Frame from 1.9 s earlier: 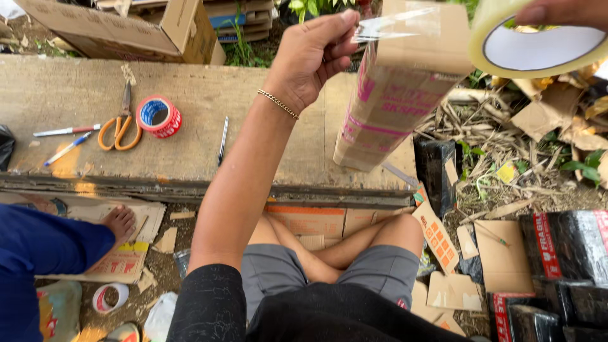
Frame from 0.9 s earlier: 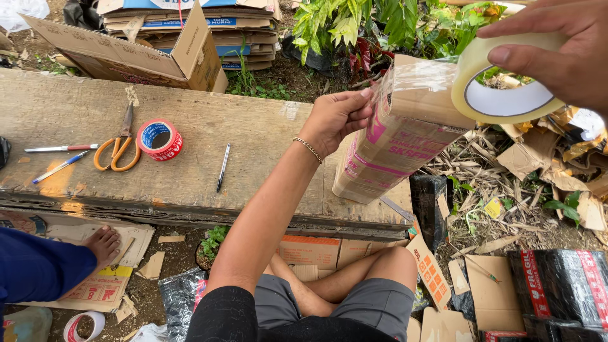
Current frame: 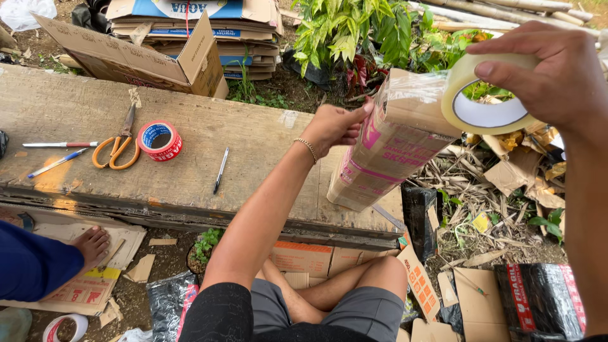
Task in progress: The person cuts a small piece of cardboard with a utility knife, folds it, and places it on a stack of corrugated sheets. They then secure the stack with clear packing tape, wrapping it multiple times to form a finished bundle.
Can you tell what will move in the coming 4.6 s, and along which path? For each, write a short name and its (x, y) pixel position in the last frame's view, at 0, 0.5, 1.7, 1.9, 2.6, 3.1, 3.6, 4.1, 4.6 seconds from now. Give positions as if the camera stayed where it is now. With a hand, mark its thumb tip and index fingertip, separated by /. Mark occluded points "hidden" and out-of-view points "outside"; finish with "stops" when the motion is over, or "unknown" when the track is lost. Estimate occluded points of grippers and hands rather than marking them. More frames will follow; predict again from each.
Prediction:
long cardboard box with pink print: (388, 143) (390, 143) (413, 142) (421, 143) (427, 138) (432, 139) (441, 139) (427, 142) (439, 110)
roll of clear packing tape: (494, 93) (492, 95) (477, 95) (475, 95) (498, 114) (482, 150) (464, 164) (449, 171) (397, 162)
left hand: (367, 109)/(360, 128) (381, 48)/(382, 26) (436, 138)/(432, 23) (434, 141)/(434, 25) (432, 141)/(427, 28) (429, 148)/(435, 42) (429, 154)/(441, 55) (423, 133)/(455, 95) (426, 79)/(429, 84)

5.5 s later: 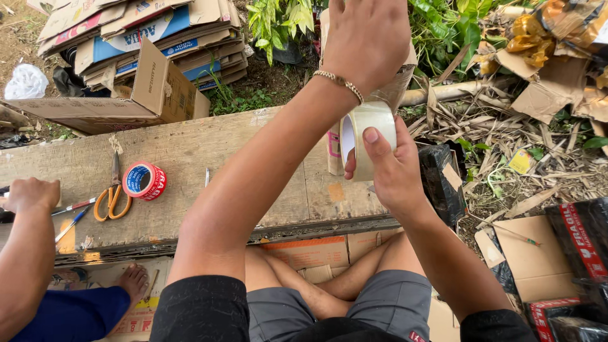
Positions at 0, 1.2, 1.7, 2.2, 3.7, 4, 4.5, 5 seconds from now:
long cardboard box with pink print: (371, 95) (360, 60) (355, 102) hidden (359, 99) (359, 99) (359, 99) (335, 96)
roll of clear packing tape: (368, 141) (370, 170) (369, 153) (369, 153) (371, 153) (368, 153) (365, 155) (367, 158)
thin grey utility knife blade: (381, 207) (381, 207) (381, 207) (384, 200) hidden (385, 187) (376, 201) (376, 201)
left hand: (391, 23)/(395, 4) (449, 70)/(428, 24) (420, 55)/(407, 35) unknown
right hand: (372, 129)/(364, 121) (376, 149)/(364, 146) (420, 139)/(404, 140) (393, 205)/(396, 197) (419, 129)/(400, 125) (391, 187)/(388, 178) (406, 128)/(404, 116) (332, 45)/(340, 30)

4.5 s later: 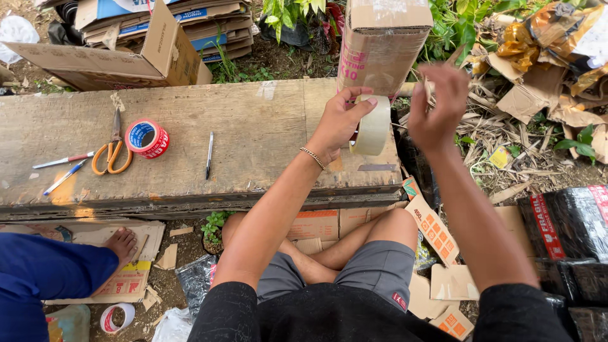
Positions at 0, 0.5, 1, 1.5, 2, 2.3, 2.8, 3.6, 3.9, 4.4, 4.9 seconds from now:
long cardboard box with pink print: (380, 55) (362, 45) (378, 36) (372, 51) (372, 65) (352, 77) (266, 105) (288, 137) (288, 136) (296, 138) (296, 138)
roll of clear packing tape: (371, 124) (372, 127) (350, 178) (292, 241) (286, 256) (293, 259) (280, 264) (320, 256) (325, 257) (308, 262) (311, 259)
left hand: (374, 101)/(372, 92) (375, 101)/(373, 90) (365, 136)/(365, 128) (287, 214)/(293, 209) (273, 238)/(277, 233) (279, 241)/(283, 234) (266, 247)/(269, 242) (318, 236)/(317, 228) (325, 237)/(324, 228) (303, 243)/(302, 236) (304, 241)/(302, 233)
right hand: (419, 85)/(419, 73) outside (374, 18)/outside (351, 41)/(375, 3) outside (324, 15)/(348, 9) (331, 32)/(329, 29) (362, 129)/(357, 115) (368, 111)/(358, 115) (379, 100)/(370, 119) (421, 115)/(412, 118)

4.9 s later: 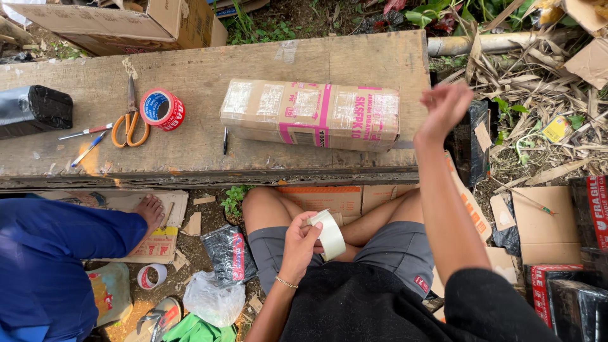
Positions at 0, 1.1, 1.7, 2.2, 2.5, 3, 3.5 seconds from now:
long cardboard box with pink print: (311, 114) (311, 114) (311, 114) (311, 114) (311, 114) (309, 121) (316, 143)
roll of clear packing tape: (327, 235) (385, 193) (376, 203) (363, 195) (365, 201) (367, 264) (370, 258)
left hand: (319, 224)/(317, 214) (376, 167)/(373, 164) (361, 170)/(358, 179) (369, 167)/(366, 163) (369, 199)/(365, 192) (375, 246)/(371, 237) (372, 241)/(369, 235)
right hand: (462, 85)/(449, 87) (373, 212)/(392, 197) (366, 220)/(384, 204) (368, 218)/(365, 201) (359, 141)/(378, 110) (327, 153)/(314, 106) (336, 171)/(317, 127)

